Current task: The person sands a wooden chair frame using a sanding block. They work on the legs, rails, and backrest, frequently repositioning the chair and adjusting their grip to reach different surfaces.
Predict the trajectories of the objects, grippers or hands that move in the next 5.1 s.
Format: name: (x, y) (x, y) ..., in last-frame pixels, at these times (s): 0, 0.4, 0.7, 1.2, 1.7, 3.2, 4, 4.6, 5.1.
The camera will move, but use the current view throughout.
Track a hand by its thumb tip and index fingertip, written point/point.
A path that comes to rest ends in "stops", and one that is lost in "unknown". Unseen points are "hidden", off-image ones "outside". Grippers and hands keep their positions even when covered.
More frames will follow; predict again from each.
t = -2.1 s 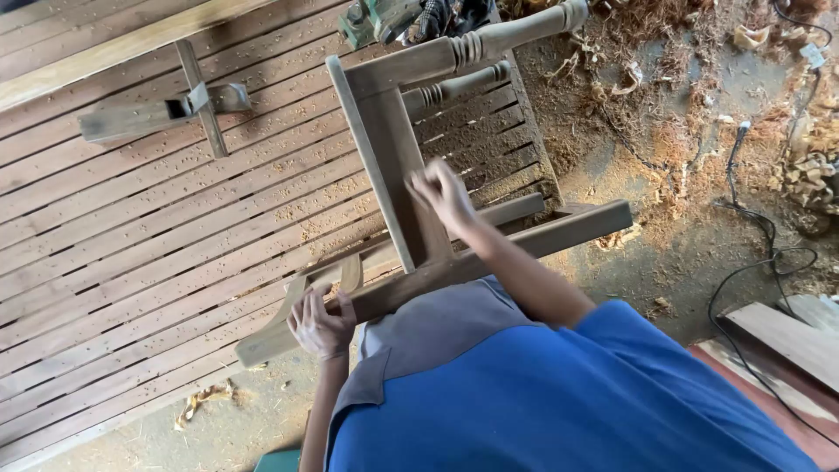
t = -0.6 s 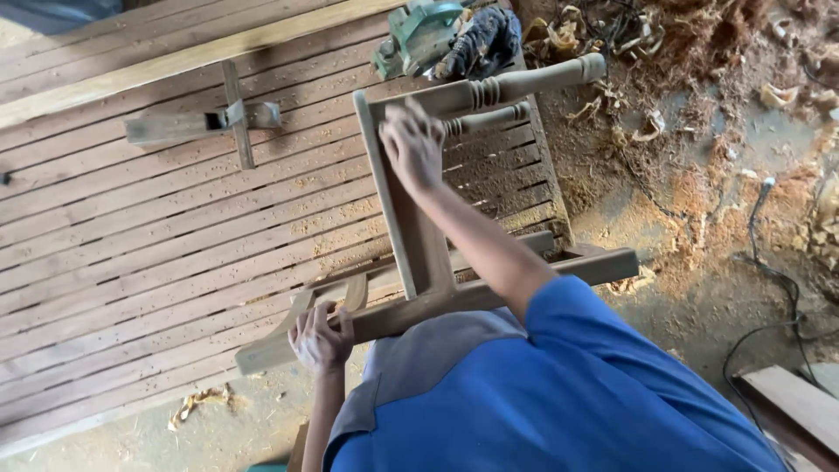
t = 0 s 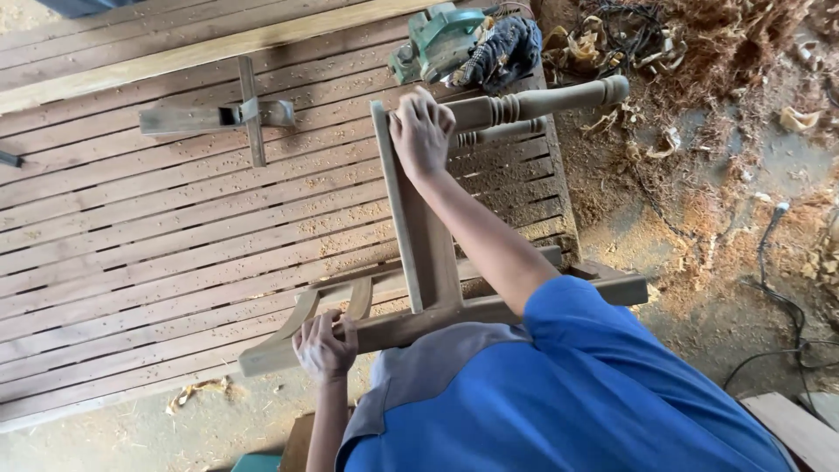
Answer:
wooden chair frame: (426, 229) (423, 223) (430, 224) (430, 225) (427, 212) (429, 229) (414, 218) (423, 220) (426, 221)
small brown sanding block: (455, 115) (476, 108) (492, 103) (470, 96) (426, 246) (393, 325) hidden hidden (399, 320)
left hand: (345, 317)/(342, 314) (348, 314)/(342, 310) (348, 317)/(343, 315) (347, 316)/(342, 316) (349, 316)/(345, 315) (392, 323)/(380, 309) (359, 319)/(334, 298) (414, 310)/(384, 290) (435, 335)/(401, 310)
right hand: (394, 117)/(401, 113) (395, 108)/(398, 102) (496, 94)/(497, 92) (474, 75)/(486, 83) (421, 245)/(427, 245) (384, 320)/(360, 304) (416, 290)/(398, 286) (419, 286)/(396, 288) (426, 284)/(404, 286)

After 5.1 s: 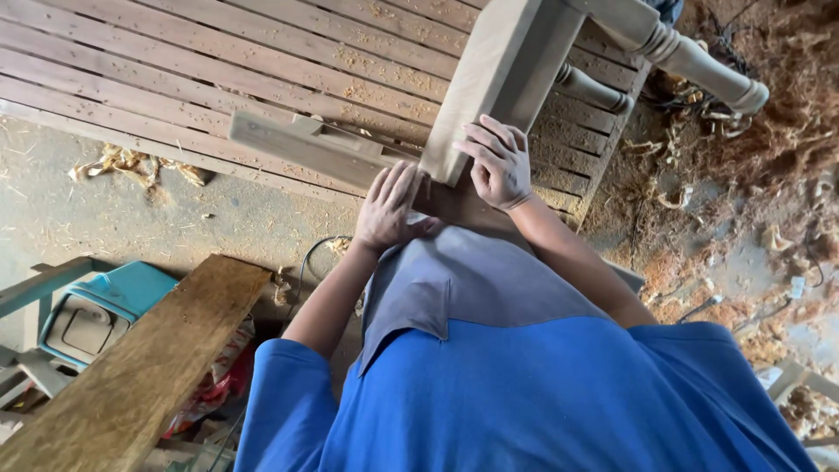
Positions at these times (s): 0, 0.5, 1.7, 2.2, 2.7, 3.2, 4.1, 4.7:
wooden chair frame: (527, 85) (532, 87) (533, 81) (535, 81) (537, 82) (533, 83) (532, 81) (524, 110)
small brown sanding block: (417, 184) hidden hidden hidden hidden hidden hidden (424, 212)
left hand: (441, 219)/(426, 174) (413, 190)/(409, 164) (393, 177)/(413, 170) (385, 165)/(400, 157) (312, 165)/(332, 156) (316, 160)/(311, 134) (384, 191)/(393, 173) (435, 221)/(431, 217)
right hand: (479, 156)/(457, 143) (480, 157)/(459, 144) (485, 157)/(464, 143) (486, 156)/(462, 142) (483, 156)/(462, 144) (486, 156)/(460, 141) (483, 155)/(457, 139) (438, 208)/(424, 207)

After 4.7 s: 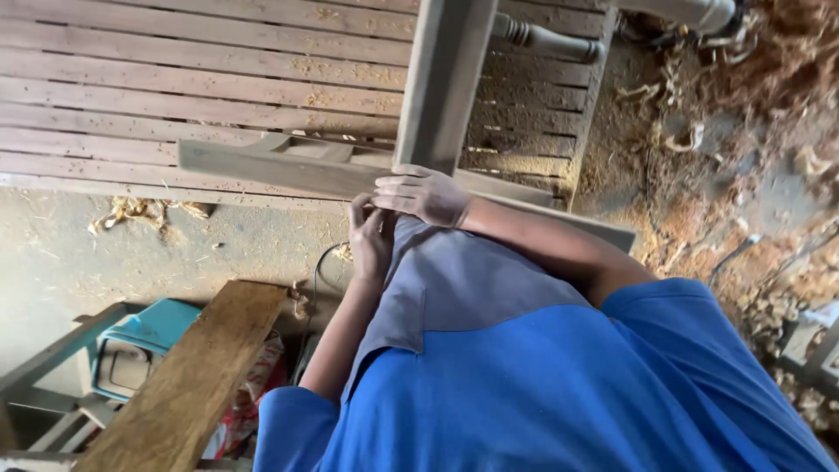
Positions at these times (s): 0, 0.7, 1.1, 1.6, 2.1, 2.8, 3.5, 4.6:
wooden chair frame: (452, 79) (441, 84) (443, 66) (449, 63) (442, 68) (435, 72) (461, 72) (439, 69)
small brown sanding block: (381, 205) hidden hidden (479, 199) (448, 183) (472, 181) hidden hidden
left hand: (399, 211)/(394, 208) (312, 121)/(300, 142) (299, 120)/(296, 143) (299, 116)/(301, 134) (295, 120)/(297, 134) (306, 120)/(303, 137) (316, 123)/(308, 143) (325, 138)/(315, 152)
right hand: (388, 198)/(374, 200) (489, 224)/(484, 208) (561, 221)/(561, 214) (469, 203)/(474, 188) (429, 194)/(443, 189) (451, 209)/(465, 180) (580, 213)/(601, 202) (457, 183)/(466, 200)

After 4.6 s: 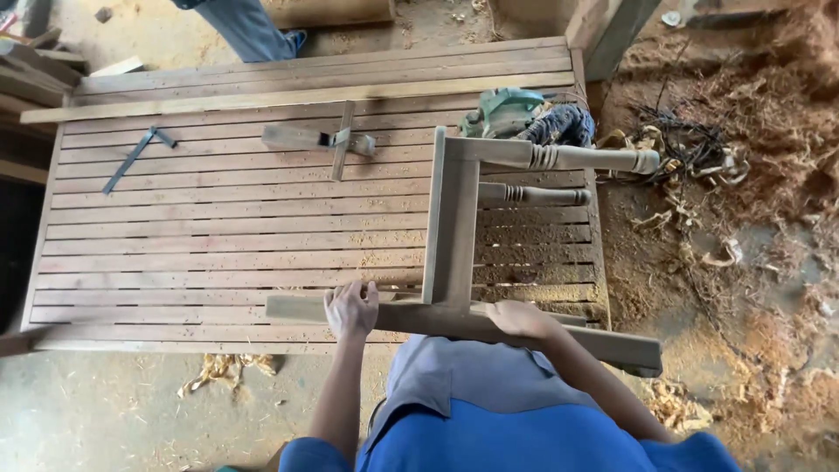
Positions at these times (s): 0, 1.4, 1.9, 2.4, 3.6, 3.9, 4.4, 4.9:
left hand: (374, 282)/(366, 294) (367, 278)/(364, 283) (365, 281)/(361, 284) (399, 307)/(380, 291) (384, 334)/(368, 302) (327, 318)/(302, 290) (326, 308)/(294, 289) (330, 284)/(283, 283)

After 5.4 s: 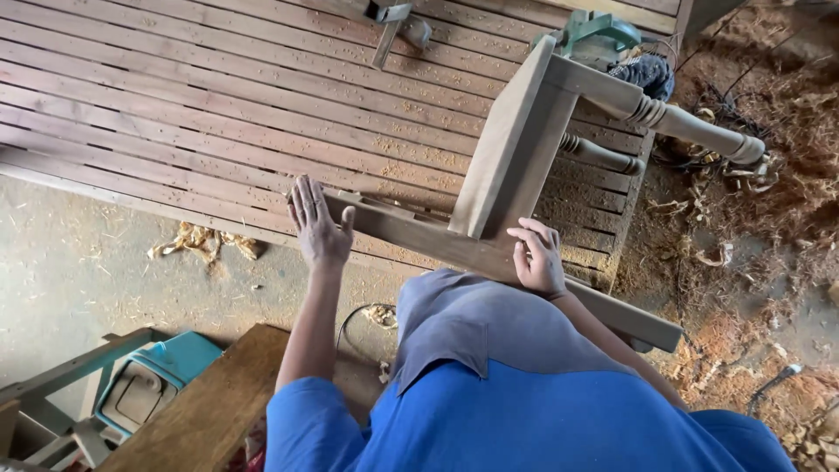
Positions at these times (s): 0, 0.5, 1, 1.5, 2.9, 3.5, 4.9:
wooden chair frame: (531, 160) (532, 159) (533, 165) (540, 162) (512, 171) (510, 175) (500, 174)
small brown sanding block: (296, 197) (375, 221) (448, 244) (499, 261) hidden hidden hidden
left hand: (363, 210)/(316, 179) (379, 206)/(326, 185) (493, 284)/(471, 244) (465, 263)/(461, 238) (426, 212)/(423, 208) (423, 212)/(420, 211) (424, 211)/(418, 213)
right hand: (519, 241)/(509, 230) (523, 243)/(513, 233) (539, 247)/(526, 238) (515, 291)/(496, 276) (507, 128)/(531, 93) (516, 100)/(548, 70) (581, 94)/(599, 67)

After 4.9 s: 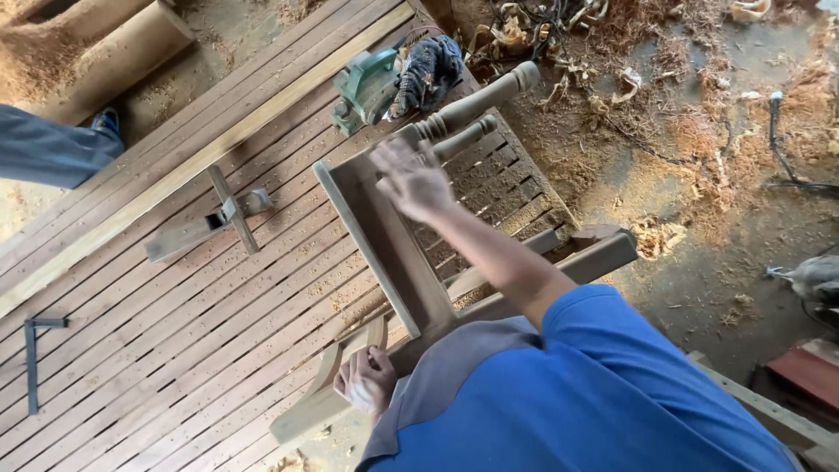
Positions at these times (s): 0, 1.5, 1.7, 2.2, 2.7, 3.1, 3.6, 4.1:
wooden chair frame: (397, 260) (406, 258) (399, 239) (403, 253) (408, 255) (397, 253) stops
small brown sanding block: hidden hidden (390, 239) (335, 165) (370, 150) (397, 138) (415, 135) hidden
right hand: (376, 185)/(370, 153) (350, 222)/(342, 186) (394, 277)/(377, 244) (333, 203)/(332, 169) (358, 213)/(347, 180) (389, 164)/(388, 130) (432, 134)/(412, 132) (452, 106)/(450, 110)

